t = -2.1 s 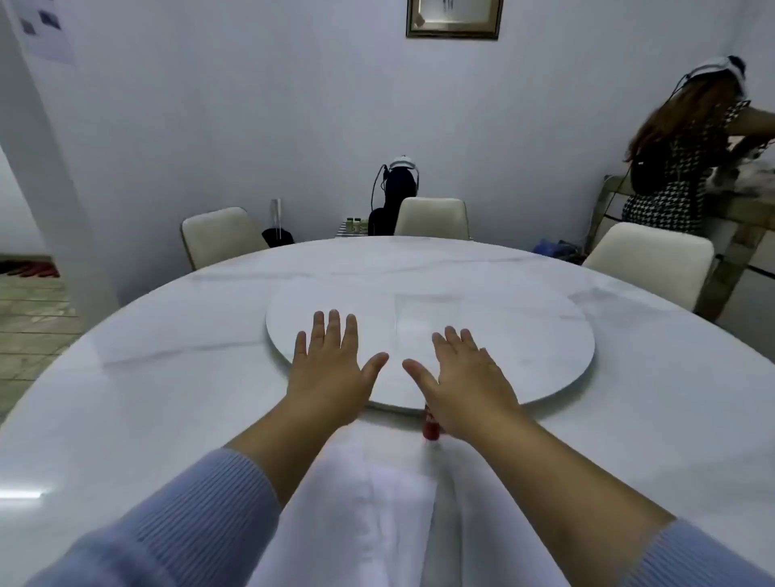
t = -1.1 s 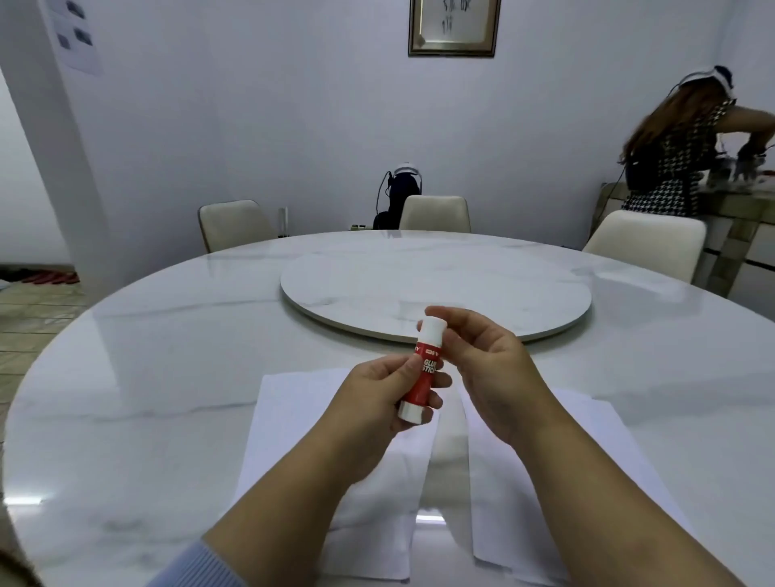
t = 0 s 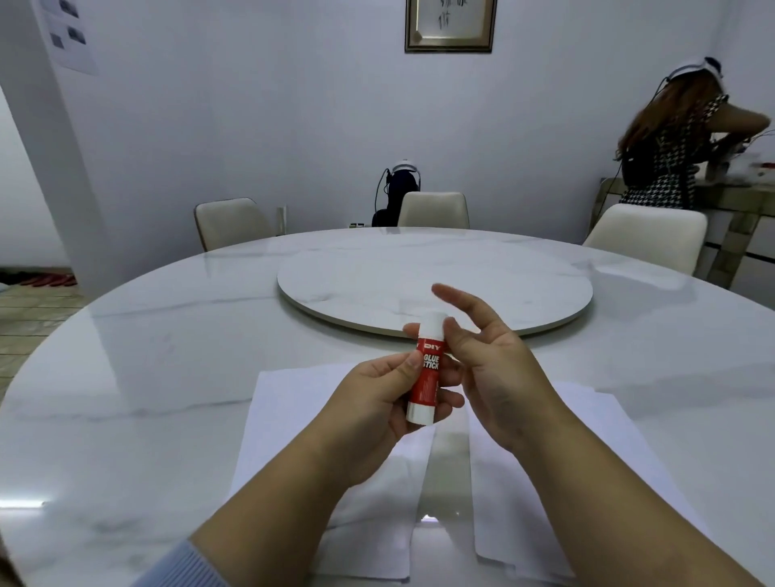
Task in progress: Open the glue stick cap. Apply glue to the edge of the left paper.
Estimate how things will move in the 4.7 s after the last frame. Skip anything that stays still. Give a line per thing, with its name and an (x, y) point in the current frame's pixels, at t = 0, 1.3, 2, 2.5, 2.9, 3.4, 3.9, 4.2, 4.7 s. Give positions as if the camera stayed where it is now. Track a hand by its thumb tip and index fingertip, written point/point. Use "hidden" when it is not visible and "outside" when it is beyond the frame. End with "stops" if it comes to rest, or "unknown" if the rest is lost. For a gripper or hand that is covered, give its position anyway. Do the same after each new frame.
red glue stick: (426, 376) (374, 344) (383, 337) (390, 340) (396, 339) (392, 336) (405, 335) (485, 325) (455, 339)
white glue stick cap: (432, 326) (471, 342) (465, 347) (458, 352) stops
white paper sheet: (333, 445) (333, 445) (333, 445) (333, 445) (333, 445) (333, 445) (333, 445) (333, 445) (363, 474)
left hand: (420, 349)/(454, 361) (378, 332)/(380, 332) (375, 328)/(388, 332) (385, 329)/(400, 326) (387, 330)/(402, 323) (386, 330)/(401, 323) (408, 346)/(409, 324) (359, 388)/(322, 355) (400, 426)/(368, 383)
right hand: (438, 317)/(424, 298) (466, 342)/(471, 329) (396, 376)/(421, 369) (420, 350)/(397, 389) (429, 345)/(409, 397) (428, 344)/(399, 411) (429, 337)/(400, 354) (503, 318)/(487, 326) (469, 324)/(455, 332)

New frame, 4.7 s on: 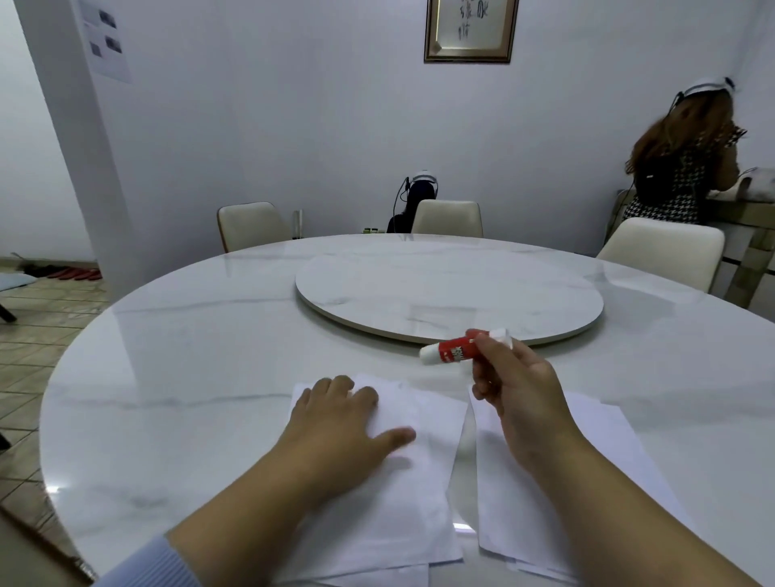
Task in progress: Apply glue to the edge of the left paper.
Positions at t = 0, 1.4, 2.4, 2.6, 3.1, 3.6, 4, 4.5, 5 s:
red glue stick: (465, 347) (488, 364) (458, 444) (512, 366) (508, 365) (442, 387) (445, 458) (512, 365) (455, 386)
white paper sheet: (373, 472) (326, 452) (331, 455) (347, 449) (358, 464) (370, 480) (367, 478) (358, 442) (360, 463)
white paper sheet: (387, 576) (409, 473) (392, 535) (375, 488) (336, 383) (324, 393) (324, 393) (415, 489) (389, 398)
white paper sheet: hidden (371, 530) (367, 551) stops
left hand: (410, 427)/(381, 385) (377, 445)/(389, 402) (411, 455)/(411, 397) (385, 460)/(433, 426) (384, 477)/(392, 407) (412, 438)/(415, 391) (404, 434)/(408, 391) (395, 425)/(402, 385) (420, 469)/(426, 410)
right hand: (479, 334)/(465, 341) (505, 347)/(486, 368) (459, 412)/(455, 428) (529, 350)/(515, 366) (521, 346)/(515, 367) (441, 387)/(433, 389) (444, 441)/(442, 446) (523, 349)/(515, 368) (454, 383)/(445, 387)

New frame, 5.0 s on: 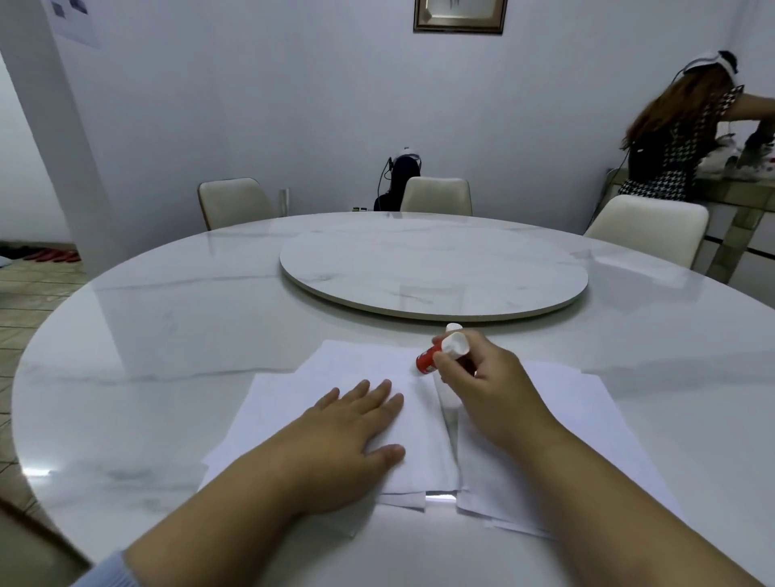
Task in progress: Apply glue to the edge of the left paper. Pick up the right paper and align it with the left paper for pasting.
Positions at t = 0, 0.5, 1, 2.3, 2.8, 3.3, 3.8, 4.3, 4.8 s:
red glue stick: (438, 356) (457, 426) (514, 279) (486, 314) stops
white paper sheet: (343, 432) (338, 430) (333, 433) (349, 426) (347, 426) (345, 482) stops
white paper sheet: (549, 442) (549, 442) (549, 442) (575, 442) (586, 444) (540, 252) (352, 399) (347, 414) (347, 416)
left hand: (402, 437)/(409, 381) (401, 437)/(404, 378) (399, 441)/(405, 381) (403, 400)/(405, 351) (382, 385)/(384, 346) (292, 279)/(288, 230) (279, 390)/(283, 383) (270, 417)/(272, 408) (269, 426)/(274, 410)
right hand: (437, 353)/(427, 357) (451, 404)/(449, 418) (493, 292)/(493, 286) (569, 415)/(565, 375) (578, 384)/(582, 383) (636, 227)/(643, 223) (434, 397)/(429, 365) (425, 417)/(425, 401) (424, 428)/(427, 406)

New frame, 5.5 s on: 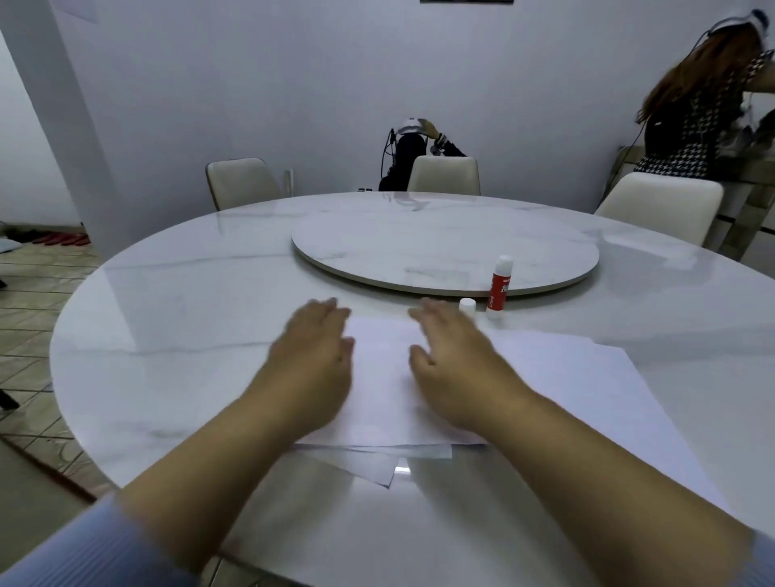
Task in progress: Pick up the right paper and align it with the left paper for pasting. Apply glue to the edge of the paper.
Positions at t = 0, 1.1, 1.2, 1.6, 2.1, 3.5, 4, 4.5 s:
red glue stick: (500, 287) (500, 287) (500, 287) (500, 287) (500, 287) (447, 320) (469, 313) (477, 410)
white paper sheet: (378, 390) (378, 390) (378, 390) (407, 290) (393, 271) (401, 281) stops
white paper sheet: (418, 451) (418, 451) (418, 451) (418, 451) (373, 387) (362, 430) stops
white paper sheet: (378, 385) (373, 391) (378, 391) (409, 291) (395, 270) (401, 280) stops
left hand: (345, 330)/(343, 297) (348, 375)/(302, 332) (349, 374)/(294, 330) (277, 326)/(274, 324) (349, 368)/(321, 327) (409, 394)/(406, 344) stops
right hand: (410, 338)/(408, 301) (401, 371)/(436, 338) (404, 372)/(434, 328) (494, 277)/(480, 258) (411, 287)/(428, 280) (432, 328)/(436, 320) (452, 322)/(456, 310) (467, 414)/(463, 413)

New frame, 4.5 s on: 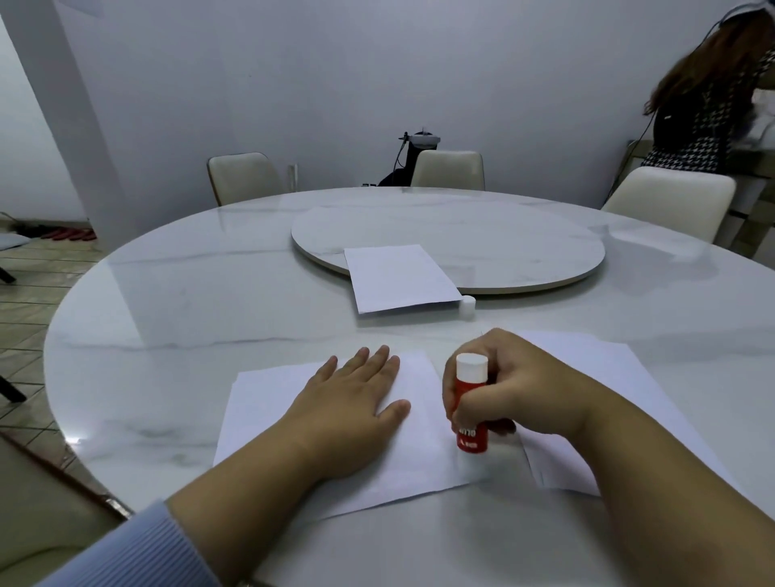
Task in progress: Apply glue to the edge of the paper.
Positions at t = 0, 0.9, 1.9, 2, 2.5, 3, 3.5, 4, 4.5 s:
red glue stick: (472, 411) (478, 323) (448, 442) (479, 355) (509, 313) (460, 339) (504, 343) (504, 323) (453, 343)
white paper sheet: (355, 431) (366, 440) (364, 439) (358, 438) (356, 396) (352, 395) (347, 398) (376, 438) (377, 438)
white paper sheet: hidden (473, 485) (270, 380) stops
left hand: (404, 395)/(402, 346) (420, 409)/(408, 347) (401, 393)/(402, 346) (392, 402)/(415, 359) (411, 400)/(427, 359) (431, 411)/(433, 357) (413, 424)/(436, 372) (414, 395)/(423, 361) (418, 399)/(416, 349)
right hand: (463, 415)/(458, 414) (478, 309)/(466, 317) (432, 410)/(424, 430) (474, 329)/(462, 347) (516, 293)/(504, 308) (454, 332)/(448, 338) (509, 310)/(494, 330) (514, 302)/(500, 316) (445, 336)/(439, 340)

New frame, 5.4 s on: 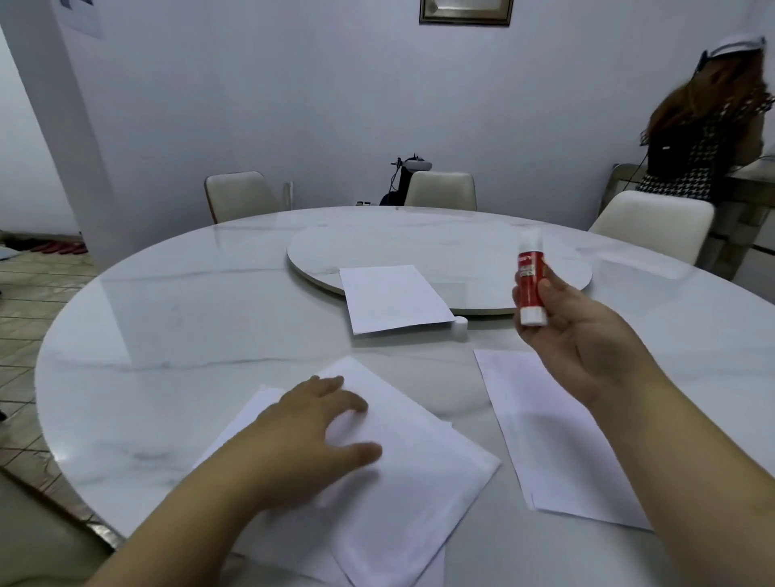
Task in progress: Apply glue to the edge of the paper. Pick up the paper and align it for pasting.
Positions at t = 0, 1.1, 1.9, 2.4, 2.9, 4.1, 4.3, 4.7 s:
red glue stick: (532, 278) (495, 308) stops
white paper sheet: (375, 466) (386, 420) (394, 481) stops
white paper sheet: (584, 436) (596, 436) (569, 267) (400, 379) (395, 411) (389, 414) (387, 423) (390, 424)
left hand: (381, 438)/(373, 392) (382, 417)/(368, 368) (370, 309)/(326, 217) (295, 378)/(314, 350) (305, 412)/(312, 398) (294, 420)/(307, 401) (292, 407)/(304, 387) (375, 393)/(367, 353)
right hand: (540, 283)/(531, 268) (570, 413)/(558, 357) (618, 260)/(596, 222) (480, 386)/(490, 318) (464, 424)/(470, 410) (460, 433)/(470, 414) (463, 412)/(481, 382) (409, 394)/(416, 357)

